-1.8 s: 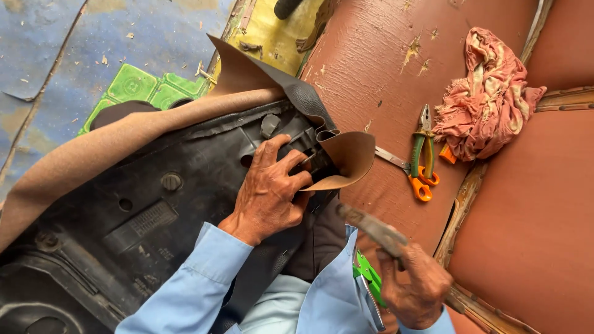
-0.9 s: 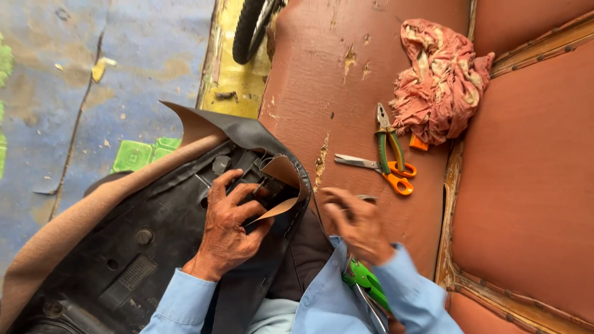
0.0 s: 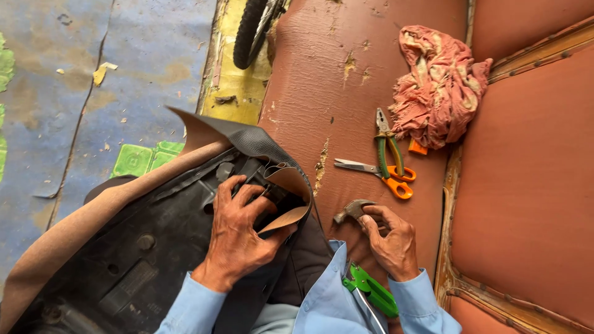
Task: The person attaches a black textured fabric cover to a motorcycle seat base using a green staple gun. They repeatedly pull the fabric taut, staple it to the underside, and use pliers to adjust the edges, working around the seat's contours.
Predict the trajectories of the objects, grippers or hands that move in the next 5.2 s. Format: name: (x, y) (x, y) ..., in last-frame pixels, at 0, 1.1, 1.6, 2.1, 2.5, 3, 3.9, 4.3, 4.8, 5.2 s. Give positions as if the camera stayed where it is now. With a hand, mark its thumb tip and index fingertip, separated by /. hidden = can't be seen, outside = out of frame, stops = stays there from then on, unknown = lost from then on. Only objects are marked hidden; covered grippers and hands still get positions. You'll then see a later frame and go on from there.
motorcycle seat with black cover: (158, 246) (143, 255) (142, 256) (142, 257) (141, 258) (141, 258) (145, 256) (144, 254) (147, 250) (154, 245)
green-handled pliers: (386, 144) (371, 209) (327, 252) (326, 253) (325, 252) (323, 255) (324, 254) (325, 256) (329, 234) (346, 228)
left hand: (289, 231)/(272, 213) (270, 215)/(265, 209) (269, 218)/(260, 215) (265, 221)/(260, 216) (265, 221)/(260, 215) (269, 218)/(261, 213) (269, 216)/(262, 213) (270, 218)/(261, 214) (271, 218)/(268, 208) (275, 216)/(270, 210)
right hand: (364, 217)/(364, 208) (373, 224)/(362, 207) (332, 265)/(323, 236) (328, 264)/(333, 262) (325, 263)/(331, 262) (324, 266)/(326, 261) (321, 267)/(326, 261) (330, 269)/(328, 263) (333, 246)/(331, 237) (352, 244)/(339, 230)

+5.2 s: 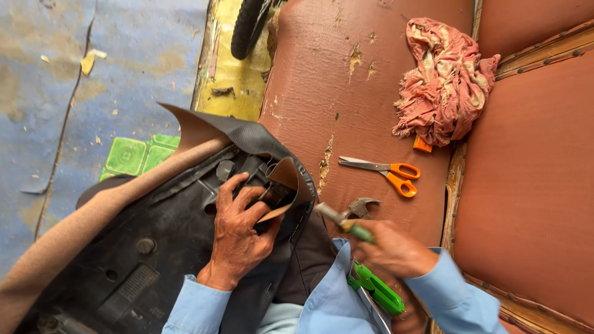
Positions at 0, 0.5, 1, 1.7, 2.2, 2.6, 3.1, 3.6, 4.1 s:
motorcycle seat with black cover: (158, 249) (168, 253) (155, 266) outside outside (178, 331) outside outside outside
green-handled pliers: (350, 226) (396, 219) stops
left hand: (281, 217)/(276, 211) (284, 223)/(277, 214) (252, 317)/(248, 298) outside outside/(108, 310) outside/(114, 298) outside/(120, 297) outside/(134, 298) outside/(141, 333)
right hand: (357, 243)/(344, 229) (342, 200)/(340, 179) (306, 162)/(300, 162) (345, 200)/(318, 187) (266, 252)/(276, 188) (251, 201)/(266, 187) (232, 232)/(235, 220) (240, 243)/(245, 239) (244, 274)/(239, 268)

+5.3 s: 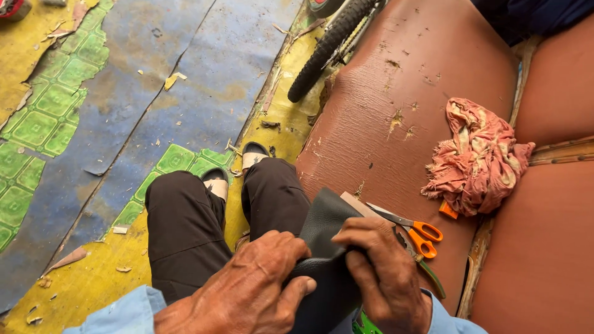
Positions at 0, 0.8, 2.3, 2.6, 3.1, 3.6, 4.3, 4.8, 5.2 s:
motorcycle seat with black cover: (320, 283) (279, 303) (207, 242) (204, 239) (204, 240) (205, 245) (202, 245) (203, 250) (204, 254)
left hand: (307, 288)/(303, 261) (233, 320)/(230, 267) (312, 265)/(295, 264) (303, 257)/(293, 268) (300, 266)/(292, 271) (301, 263)/(296, 255) (302, 267)/(296, 259) (312, 308)/(319, 285) (292, 295)/(304, 275)
right hand: (352, 253)/(339, 238) (328, 280)/(340, 265) (319, 288)/(332, 266) (310, 283)/(323, 265) (313, 275)/(313, 265) (312, 277)/(312, 274) (319, 278)/(318, 286) (318, 275)/(324, 285) (320, 275)/(322, 282)

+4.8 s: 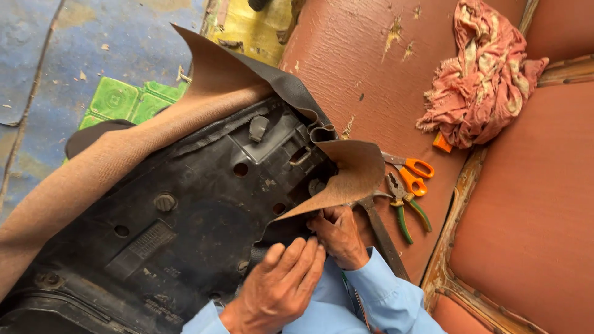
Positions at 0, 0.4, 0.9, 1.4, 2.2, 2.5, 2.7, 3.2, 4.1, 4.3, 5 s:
green staple gun: (352, 290) (352, 290) (352, 290) (355, 270) (346, 230) (311, 207) (310, 202) (314, 196) (315, 208) (317, 207) (332, 245)
left hand: (313, 267)/(318, 244) (287, 254)/(299, 231) (293, 245)/(296, 239) (293, 244)/(297, 234) (297, 240)/(301, 232) (297, 238)/(303, 228) (298, 240)/(303, 229) (296, 238)/(302, 226) (310, 222)/(316, 217) (305, 224)/(314, 216) (293, 253)/(303, 224)
right hand: (311, 222)/(318, 231) (314, 222)/(317, 228) (315, 222)/(317, 231) (353, 284)/(368, 265) (370, 263)/(375, 251) (349, 248)/(353, 224) (349, 244)/(353, 223) (351, 242)/(345, 212) (347, 248)/(333, 223) (347, 246)/(336, 225) (360, 262)/(360, 252)

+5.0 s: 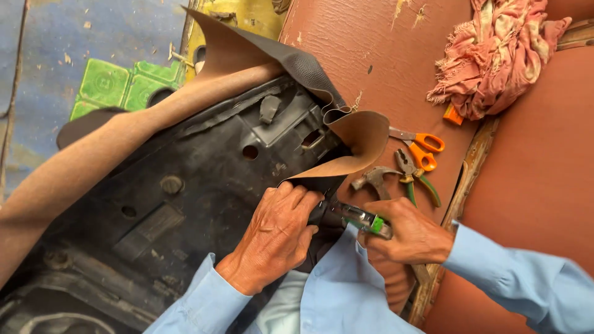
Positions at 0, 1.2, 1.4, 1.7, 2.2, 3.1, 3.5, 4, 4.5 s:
motorcycle seat with black cover: (176, 199) (172, 207) (174, 206) (178, 205) (180, 203) (198, 205) (201, 206) (193, 201) (187, 204)
green staple gun: (364, 220) (354, 238) (354, 236) (351, 232) (351, 226) (355, 219) (357, 220) (372, 229) (360, 253)
left hand: (309, 232)/(319, 202) (304, 221)/(298, 175) (303, 218)/(303, 181) (295, 215)/(303, 200) (293, 213)/(304, 203) (301, 214)/(310, 188) (302, 215)/(309, 185) (295, 209)/(305, 195) (307, 225)/(305, 196)
right hand: (371, 239)/(370, 229) (352, 258)/(360, 252) (353, 256)/(357, 246) (351, 252)/(368, 254) (353, 247)/(352, 241) (363, 235)/(356, 225) (362, 233)/(359, 236) (377, 253)/(382, 247) (359, 271)/(374, 266)

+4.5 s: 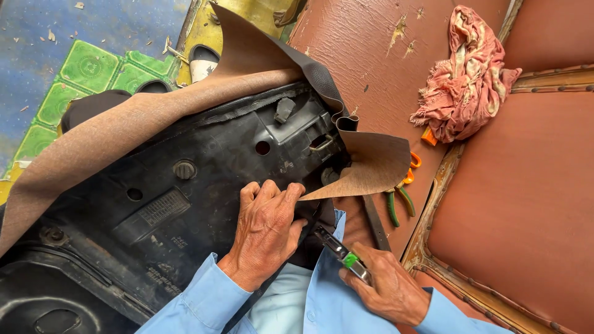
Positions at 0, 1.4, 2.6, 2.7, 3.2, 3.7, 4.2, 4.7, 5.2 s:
motorcycle seat with black cover: (183, 190) (192, 194) (198, 195) (197, 191) (192, 191) (196, 191) stops
green staple gun: (345, 256) (341, 235) (343, 236) (344, 233) (343, 248) (339, 243) stops
left hand: (301, 223)/(303, 193) (292, 212)/(303, 190) (331, 225)/(306, 186) (331, 225)/(306, 183) (288, 216)/(303, 174) (293, 213)/(307, 177) (295, 208)/(307, 176) (296, 227)/(303, 173) (328, 231)/(305, 179)
right hand: (344, 274)/(357, 270) (339, 253)/(357, 253) (340, 249)/(344, 240) (339, 244)/(343, 239) (337, 264)/(344, 255) (333, 258)/(343, 247) (335, 259)/(354, 261) (334, 254)/(344, 247) (333, 255)/(346, 248)

